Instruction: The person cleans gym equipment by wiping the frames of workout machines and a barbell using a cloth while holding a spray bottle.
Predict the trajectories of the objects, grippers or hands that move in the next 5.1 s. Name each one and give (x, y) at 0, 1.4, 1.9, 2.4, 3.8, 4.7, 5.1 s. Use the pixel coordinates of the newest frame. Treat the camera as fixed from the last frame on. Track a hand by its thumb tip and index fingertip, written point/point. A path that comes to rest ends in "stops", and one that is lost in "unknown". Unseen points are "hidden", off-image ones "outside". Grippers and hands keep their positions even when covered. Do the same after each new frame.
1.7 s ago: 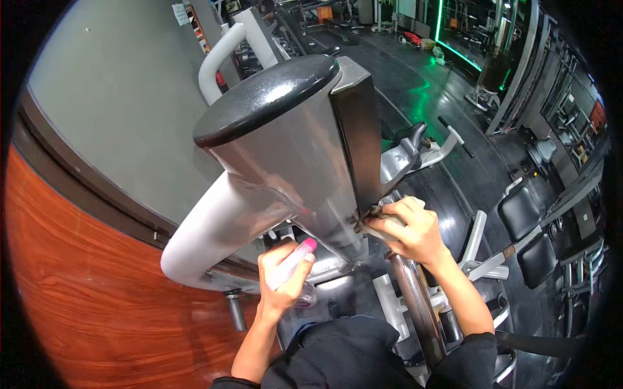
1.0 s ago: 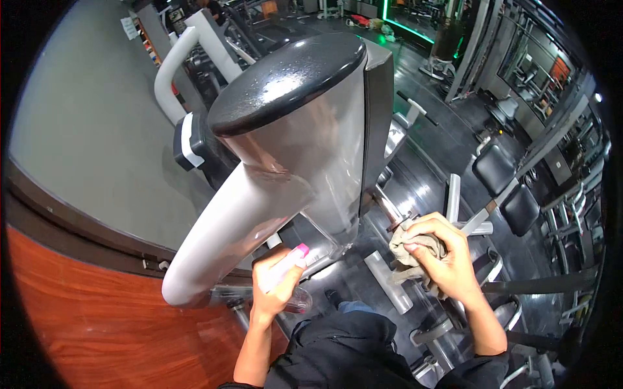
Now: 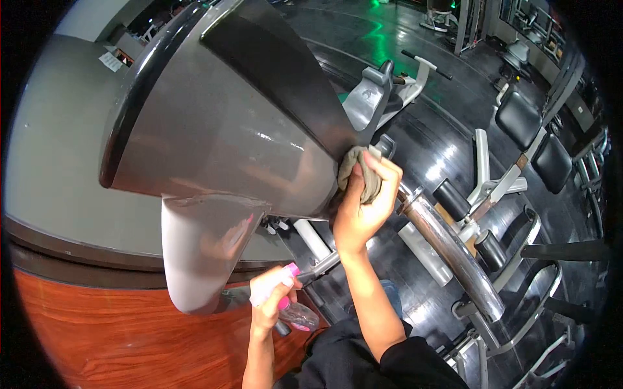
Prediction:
clear spray bottle with pink and white nozzle: (288, 302) (295, 305) (299, 310) (304, 307) (307, 305) (313, 325) (388, 304)
beige cleaning cloth: (358, 173) (341, 220) (363, 219) (365, 224) (364, 225) (456, 277) (472, 203)
left hand: (288, 281)/(297, 281) (288, 287)/(298, 289) (293, 290)/(303, 291) (299, 287)/(308, 290) (306, 287)/(314, 288) (316, 309)/(324, 308) (396, 275)/(397, 276)
right hand: (354, 166)/(363, 154) (323, 226)/(320, 222) (377, 196)/(380, 195) (379, 205)/(380, 204) (376, 208)/(377, 208) (454, 236)/(440, 219) (453, 195)/(441, 190)

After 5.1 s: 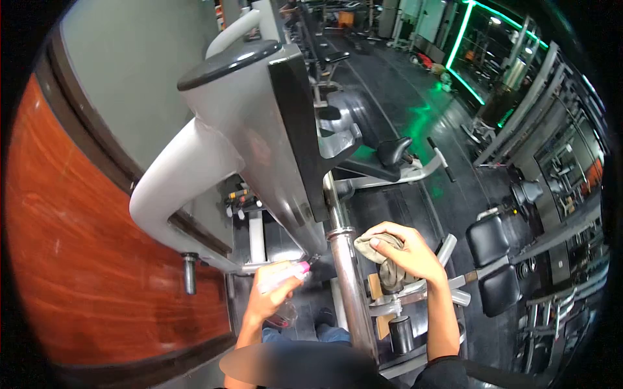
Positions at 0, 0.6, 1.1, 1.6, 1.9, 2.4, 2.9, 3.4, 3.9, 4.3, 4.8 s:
clear spray bottle with pink and white nozzle: (282, 295) (312, 301) (341, 341) (343, 340) (342, 341) (342, 340) (344, 351) (346, 365) (344, 364) stops
beige cleaning cloth: (386, 257) (348, 244) (348, 244) (363, 260) (369, 306) (348, 288) (351, 268) (344, 267) (357, 251) (373, 323) (373, 346)
left hand: (299, 274)/(301, 280) (327, 276)/(327, 276) (368, 330)/(347, 329) (368, 328)/(344, 331) (368, 328)/(343, 329) (368, 327)/(338, 326) (368, 336)/(340, 337) (369, 351)/(343, 349) (369, 352)/(343, 349) (367, 351)/(341, 350) (347, 351)/(341, 350)
right hand: (373, 241)/(366, 235) (346, 243)/(341, 233) (353, 242)/(345, 233) (355, 245)/(350, 237) (362, 305)/(358, 297) (344, 288)/(339, 284) (335, 309)/(333, 296) (344, 275)/(340, 265) (355, 242)/(350, 237) (366, 317)/(361, 311) (370, 344)/(367, 339)

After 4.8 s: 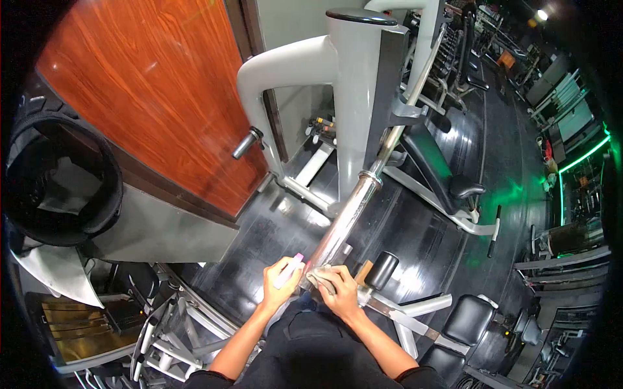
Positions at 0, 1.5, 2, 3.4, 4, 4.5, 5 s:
clear spray bottle with pink and white nozzle: (286, 276) (248, 295) (263, 295) (264, 293) (271, 290) (289, 276) (304, 242)
beige cleaning cloth: (321, 279) (314, 279) (327, 291) (325, 278) (325, 282) (337, 259) (343, 252)
left hand: (302, 266)/(299, 263) (256, 281)/(258, 281) (272, 283)/(275, 283) (271, 277)/(275, 278) (278, 273)/(282, 274) (297, 260)/(299, 262) (318, 228)/(318, 232)
right hand: (321, 277)/(323, 269) (308, 280)/(308, 270) (319, 285)/(323, 280) (317, 296)/(303, 293) (335, 260)/(330, 250) (348, 233)/(340, 228) (353, 226)/(347, 219)

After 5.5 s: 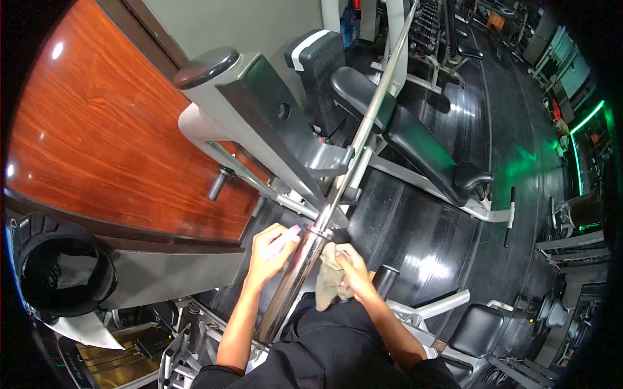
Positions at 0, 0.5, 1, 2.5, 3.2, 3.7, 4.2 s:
clear spray bottle with pink and white nozzle: (278, 251) (286, 241) (289, 248) (295, 243) (293, 245) (296, 241) (303, 223)
beige cleaning cloth: (331, 275) (360, 226) (328, 228) (319, 212) (333, 229) (366, 175) (353, 179)
left hand: (296, 235)/(292, 239) (310, 217)/(303, 228) (307, 244)/(298, 236) (317, 249)/(305, 232) (315, 249)/(302, 235) (319, 246)/(302, 228) (327, 224)/(314, 206)
right hand: (336, 254)/(331, 250) (357, 221)/(358, 201) (330, 223)/(317, 216) (322, 210)/(316, 204) (334, 234)/(324, 218) (361, 177)/(357, 163) (351, 191)/(337, 186)

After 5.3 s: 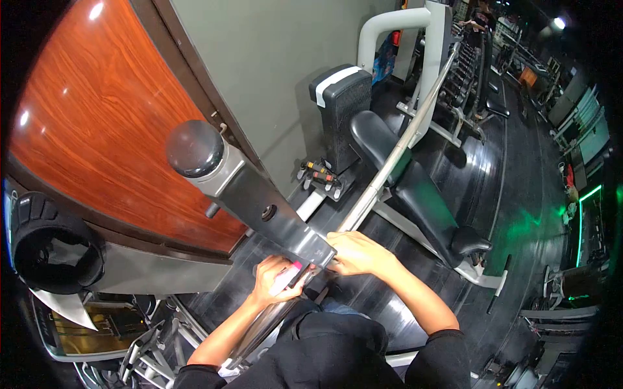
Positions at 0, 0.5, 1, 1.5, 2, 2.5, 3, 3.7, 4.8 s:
clear spray bottle with pink and white nozzle: (282, 279) (280, 278) (278, 278) (274, 285) (319, 305) (347, 291) (353, 288) (360, 252) (363, 254)
beige cleaning cloth: (333, 255) (341, 230) (344, 206) (357, 211) (345, 248) (349, 245) (382, 193) (374, 187) (358, 197)
left hand: (302, 280)/(295, 267) (303, 283)/(300, 270) (305, 285)/(304, 271) (304, 277)/(290, 267) (322, 273)/(315, 279) (328, 256)/(328, 251) (337, 258)/(337, 256) (366, 228)/(354, 229) (352, 225)/(348, 231)
right hand: (333, 262)/(322, 253) (338, 234)/(329, 226) (347, 205)/(343, 203) (340, 208)/(341, 201) (354, 244)/(335, 245) (354, 240)/(339, 248) (383, 201)/(374, 193) (374, 187)/(365, 181) (359, 198)/(349, 197)

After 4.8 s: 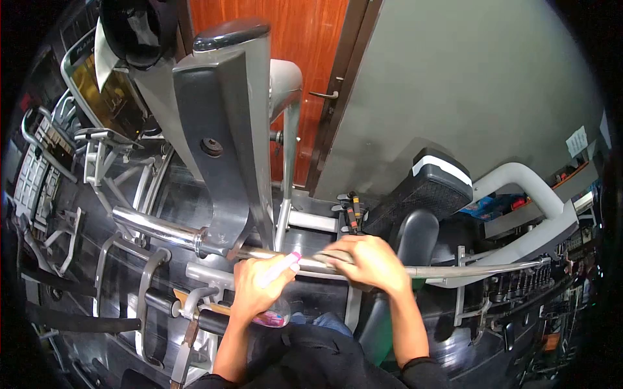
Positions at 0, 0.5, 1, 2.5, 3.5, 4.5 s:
clear spray bottle with pink and white nozzle: (274, 295) (273, 294) (278, 293) (271, 304) (306, 293) (312, 292)
beige cleaning cloth: (335, 258) (345, 279) (324, 262) (365, 263) (351, 268) (410, 286)
left hand: (298, 267)/(292, 267) (290, 264)/(292, 262) (278, 264)/(288, 257) (302, 275)/(299, 272) (335, 253)/(331, 269) (337, 257)/(336, 261)
right hand: (333, 259)/(330, 248) (349, 288)/(339, 272) (310, 277)/(297, 267) (362, 261)/(367, 255) (354, 275)/(354, 259) (407, 287)/(411, 277)

